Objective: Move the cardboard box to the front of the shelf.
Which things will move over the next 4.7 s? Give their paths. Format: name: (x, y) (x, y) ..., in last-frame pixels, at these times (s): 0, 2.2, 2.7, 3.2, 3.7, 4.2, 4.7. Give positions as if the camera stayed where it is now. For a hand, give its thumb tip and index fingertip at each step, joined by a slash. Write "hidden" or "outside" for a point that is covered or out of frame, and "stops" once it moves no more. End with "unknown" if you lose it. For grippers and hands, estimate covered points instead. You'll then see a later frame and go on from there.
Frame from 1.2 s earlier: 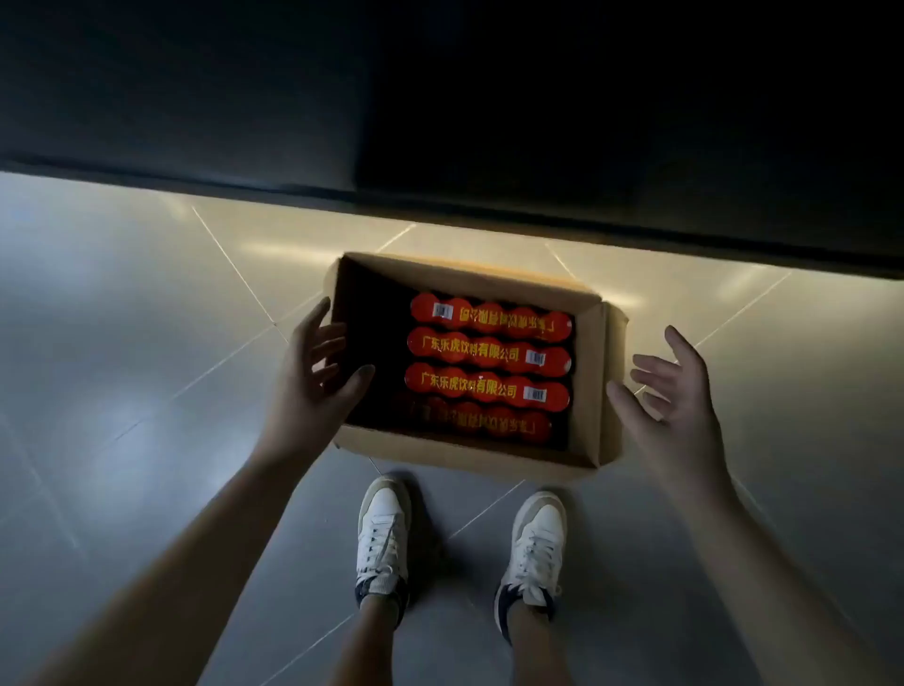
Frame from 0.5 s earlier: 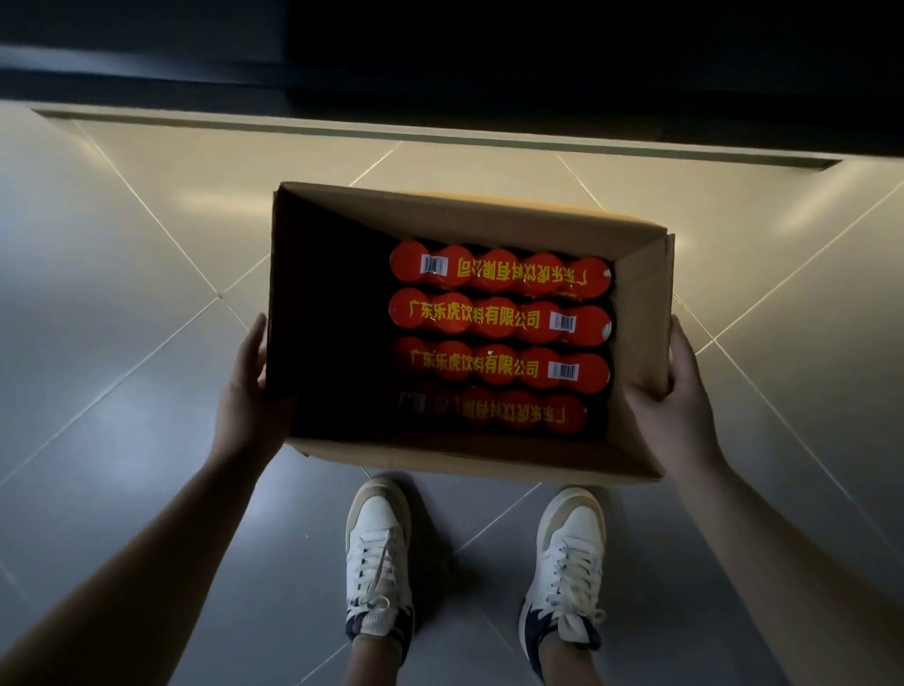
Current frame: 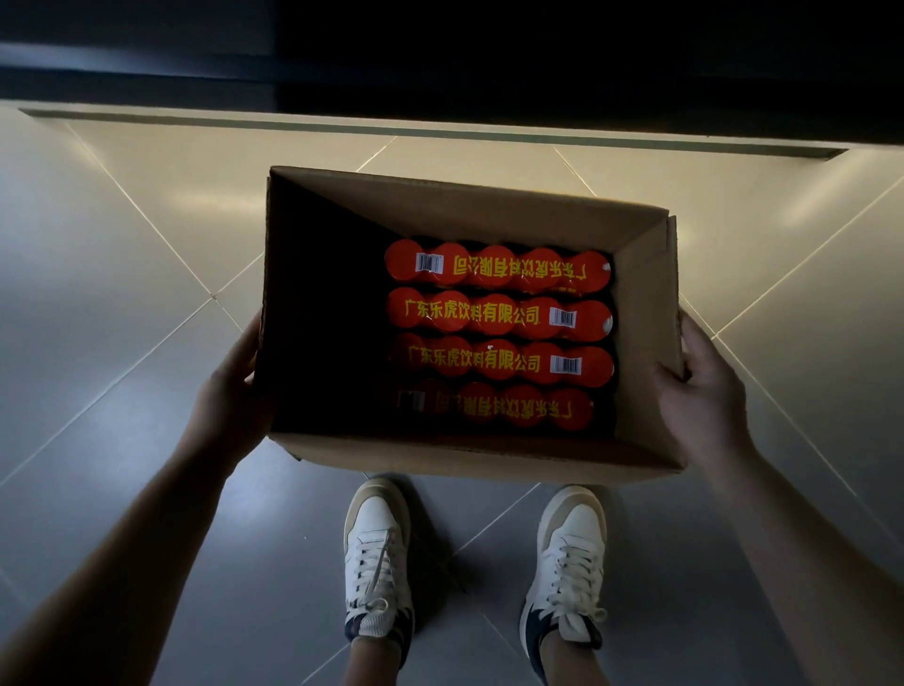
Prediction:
open cardboard box: (473, 325) hidden hidden hidden outside outside outside

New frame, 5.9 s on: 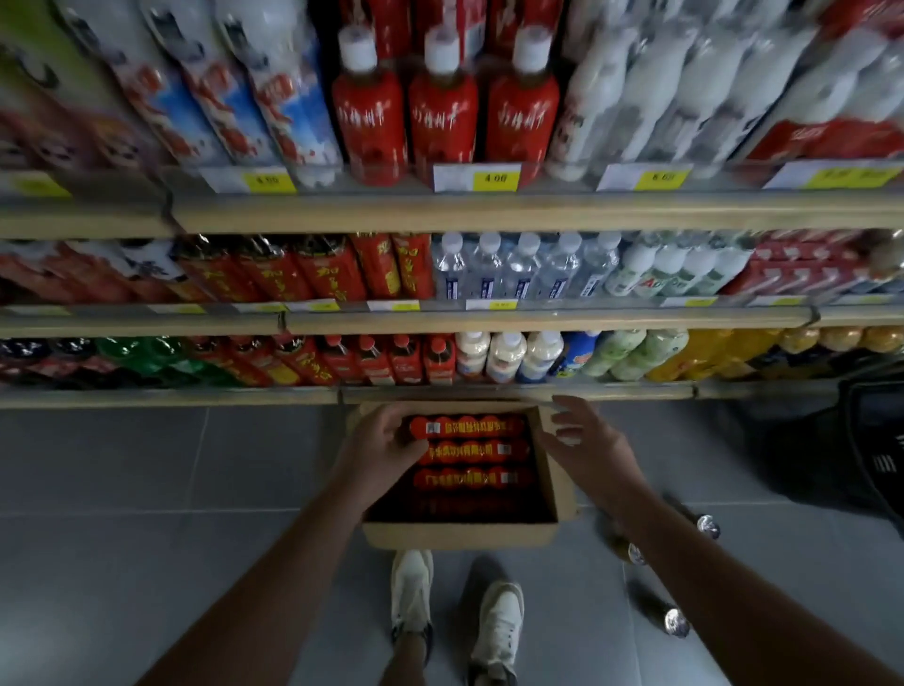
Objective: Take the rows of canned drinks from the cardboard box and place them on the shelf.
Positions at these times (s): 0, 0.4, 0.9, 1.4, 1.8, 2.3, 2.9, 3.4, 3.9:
red shrink-wrapped row of cans: (468, 426) (468, 426) (468, 426) (466, 431) (465, 434) (454, 438) (463, 412) (542, 238) outside
left hand: (426, 443)/(416, 415) (419, 432)/(404, 407) (437, 441)/(423, 419) (431, 436)/(425, 414) (432, 435)/(426, 412) (423, 435)/(415, 415) (406, 413)/(396, 374) (368, 62)/outside unknown
right hand: (537, 436)/(547, 402) (514, 426)/(525, 406) (506, 430)/(510, 414) (511, 438)/(509, 418) (511, 442)/(508, 416) (508, 436)/(510, 416) (547, 413)/(559, 379) outside unknown

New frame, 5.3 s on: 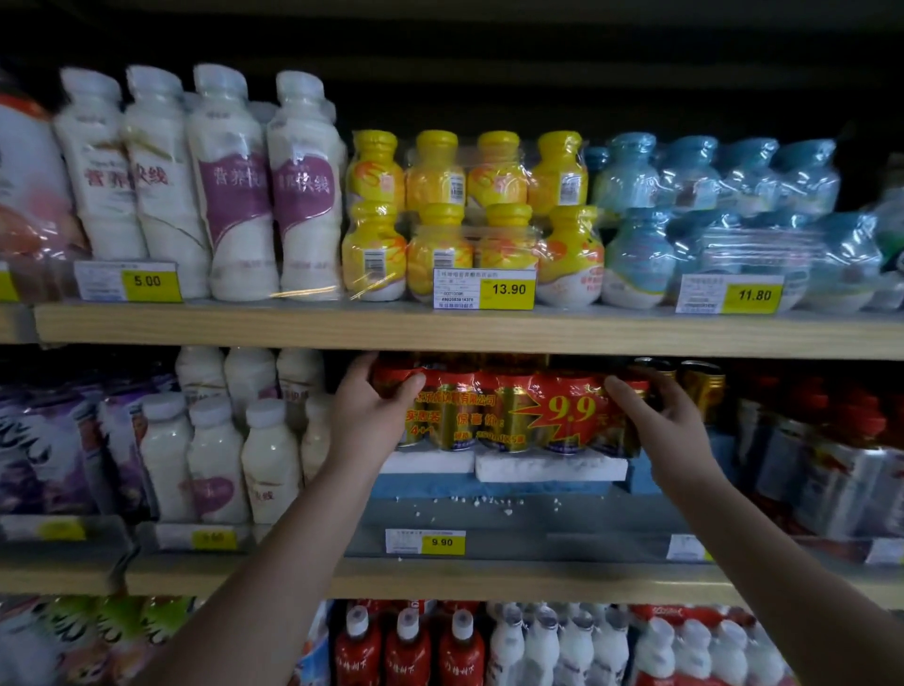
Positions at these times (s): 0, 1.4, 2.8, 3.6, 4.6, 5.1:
red shrink-wrapped row of cans: (508, 410) (492, 397) (487, 390) stops
left hand: (420, 374)/(393, 346) (419, 378)/(393, 375) (401, 502)/(375, 451) outside outside outside
right hand: (609, 377)/(627, 366) (561, 371)/(576, 378) (538, 531)/(557, 491) outside outside outside

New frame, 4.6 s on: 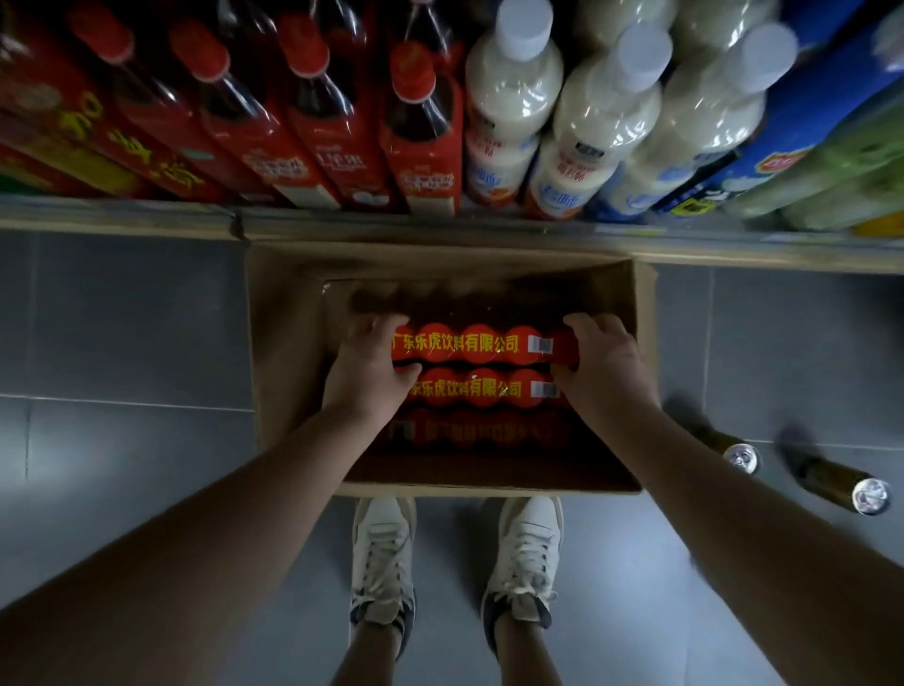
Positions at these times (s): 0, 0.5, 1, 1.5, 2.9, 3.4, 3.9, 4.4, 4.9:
red shrink-wrapped row of cans: (480, 344) (477, 343) (474, 344) (472, 325) hidden hidden hidden hidden hidden
left hand: (421, 366)/(407, 320) (408, 361)/(405, 319) (408, 353)/(405, 317) (380, 340)/(375, 287) unknown
right hand: (550, 363)/(563, 319) (545, 374)/(549, 323) (555, 370)/(555, 325) (567, 348)/(582, 308) unknown

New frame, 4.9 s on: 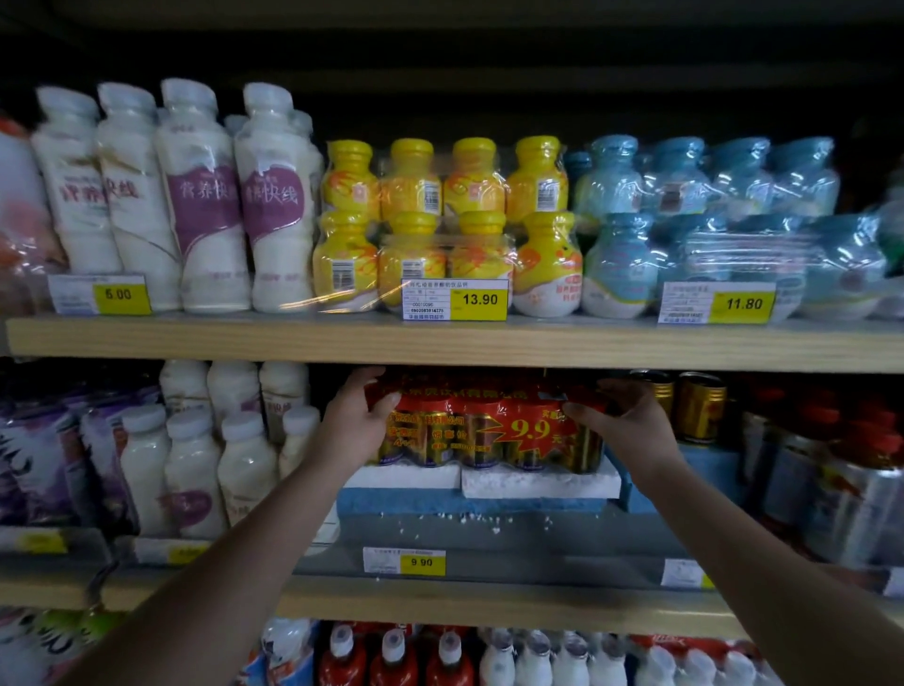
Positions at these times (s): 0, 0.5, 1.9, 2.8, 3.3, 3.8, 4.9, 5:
left hand: (395, 392)/(380, 371) (398, 400)/(372, 378) (360, 481)/(350, 428) outside outside outside outside outside
right hand: (565, 407)/(597, 387) (563, 407)/(599, 386) (521, 490)/(560, 467) outside outside outside outside outside

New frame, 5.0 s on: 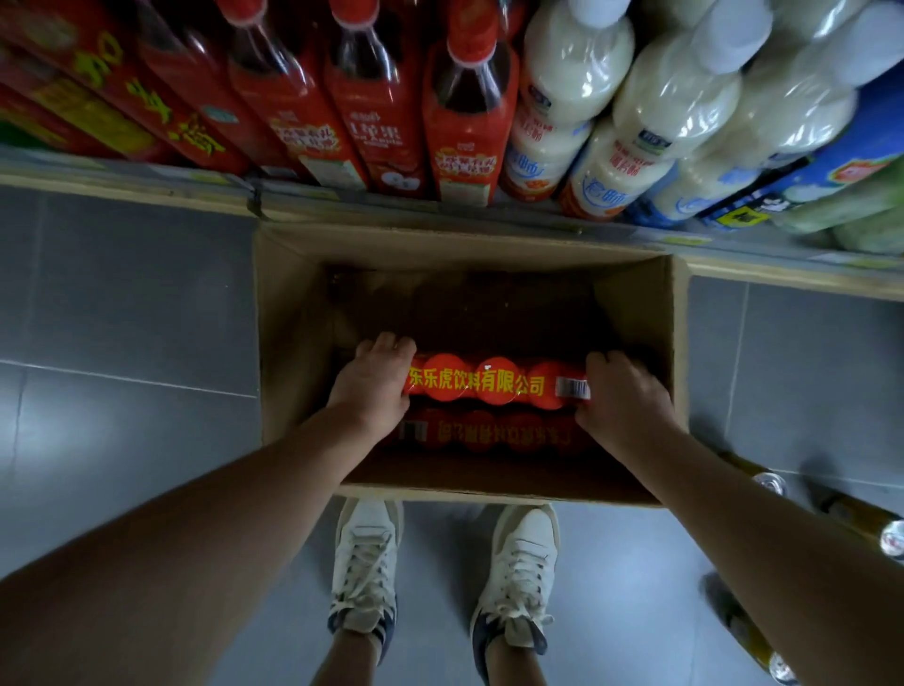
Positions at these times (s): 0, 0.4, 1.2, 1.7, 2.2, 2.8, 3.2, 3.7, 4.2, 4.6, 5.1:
red shrink-wrapped row of cans: (494, 380) (511, 347) hidden hidden hidden hidden hidden hidden hidden hidden hidden
left hand: (407, 391)/(414, 346) (342, 375)/(343, 286) unknown
right hand: (575, 400)/(587, 365) (667, 408)/(687, 329) unknown

